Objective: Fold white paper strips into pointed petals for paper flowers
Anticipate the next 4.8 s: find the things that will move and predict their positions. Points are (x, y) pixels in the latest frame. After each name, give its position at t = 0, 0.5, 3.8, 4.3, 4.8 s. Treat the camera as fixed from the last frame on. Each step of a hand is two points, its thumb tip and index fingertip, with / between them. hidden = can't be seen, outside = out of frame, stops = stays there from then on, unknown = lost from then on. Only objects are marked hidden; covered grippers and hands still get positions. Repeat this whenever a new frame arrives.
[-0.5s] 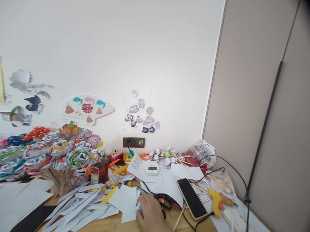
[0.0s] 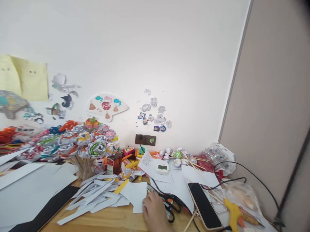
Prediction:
white rectangular paper strip: (139, 197) (139, 197) (124, 215) (121, 224) (121, 228)
right hand: (147, 206)/(142, 207) (148, 205)/(143, 210) (116, 225)/(115, 210) (133, 208)/(137, 199) (129, 205)/(124, 201)

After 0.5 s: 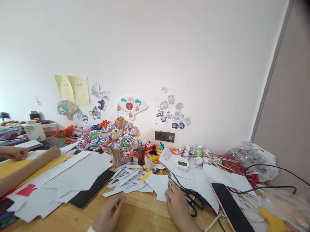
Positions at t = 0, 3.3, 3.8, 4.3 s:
white rectangular paper strip: (162, 188) (141, 192) (138, 197) (141, 199)
left hand: (119, 198)/(123, 197) (139, 181)/(146, 183) (141, 185)/(147, 192) (145, 187)/(149, 195)
right hand: (170, 195)/(165, 198) (144, 205)/(142, 193) (157, 194)/(160, 188) (153, 191)/(149, 187)

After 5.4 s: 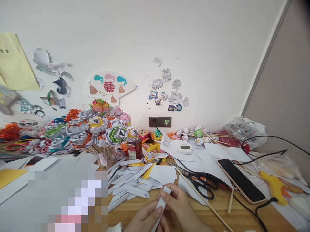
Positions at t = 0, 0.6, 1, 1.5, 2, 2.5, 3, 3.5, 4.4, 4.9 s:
white rectangular paper strip: (161, 206) (162, 208) (161, 209) (161, 211) (161, 213) (162, 211) (160, 212) (160, 210) (162, 209) (163, 209)
left hand: (165, 205)/(167, 219) (166, 205)/(166, 220) (167, 204)/(164, 218) (166, 205)/(166, 220) (167, 208)/(165, 218) (168, 209)/(165, 217) (166, 202)/(166, 221) (163, 200)/(166, 222) (170, 220)/(166, 221) (172, 228)/(166, 226)
right hand: (162, 193)/(163, 198) (162, 189)/(168, 199) (162, 190)/(167, 198) (160, 194)/(166, 201) (161, 194)/(164, 200) (163, 191)/(161, 200) (161, 191)/(159, 201) (161, 195)/(156, 202) (162, 192)/(162, 201) (164, 188)/(161, 192)

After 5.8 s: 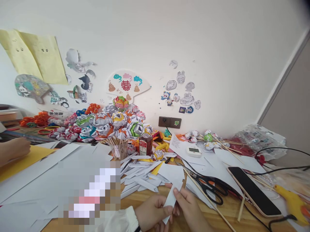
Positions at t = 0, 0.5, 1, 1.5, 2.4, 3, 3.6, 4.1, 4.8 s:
white rectangular paper strip: (170, 201) (172, 200) (169, 190) (164, 186) (160, 182) (161, 184) (167, 187) stops
left hand: (177, 205)/(175, 218) (178, 208)/(173, 218) (168, 186)/(170, 197) (170, 190)/(172, 196) (165, 186)/(166, 187) (166, 196)/(167, 193) (174, 204)/(174, 202) (174, 209)/(175, 201) (177, 208)/(172, 196)
right hand: (174, 188)/(166, 187) (180, 180)/(173, 186) (177, 185)/(176, 180) (175, 190)/(173, 190) (172, 197)/(165, 196) (170, 198)/(169, 197) (171, 197)/(169, 187) (171, 200)/(168, 192) (171, 197)/(169, 191)

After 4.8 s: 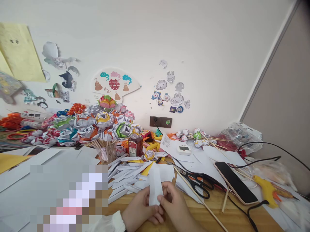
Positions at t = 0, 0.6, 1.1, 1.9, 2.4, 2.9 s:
white rectangular paper strip: (155, 188) (158, 185) (153, 189) (159, 205) (157, 206) (160, 207)
left hand: (165, 208)/(162, 196) (157, 198)/(157, 196) (151, 181)/(146, 187) (156, 186)/(153, 200) (157, 188)/(152, 199) (159, 189)/(156, 200)
right hand: (161, 197)/(159, 192) (158, 197)/(157, 191) (164, 195)/(162, 197) (161, 197)/(155, 185) (162, 197)/(153, 192) (163, 194)/(156, 187)

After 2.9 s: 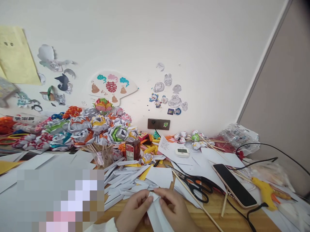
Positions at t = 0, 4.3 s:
white rectangular paper strip: (158, 214) (151, 205)
left hand: (157, 195)/(154, 206) (151, 185)/(149, 196)
right hand: (161, 199)/(154, 192) (160, 228)/(156, 229)

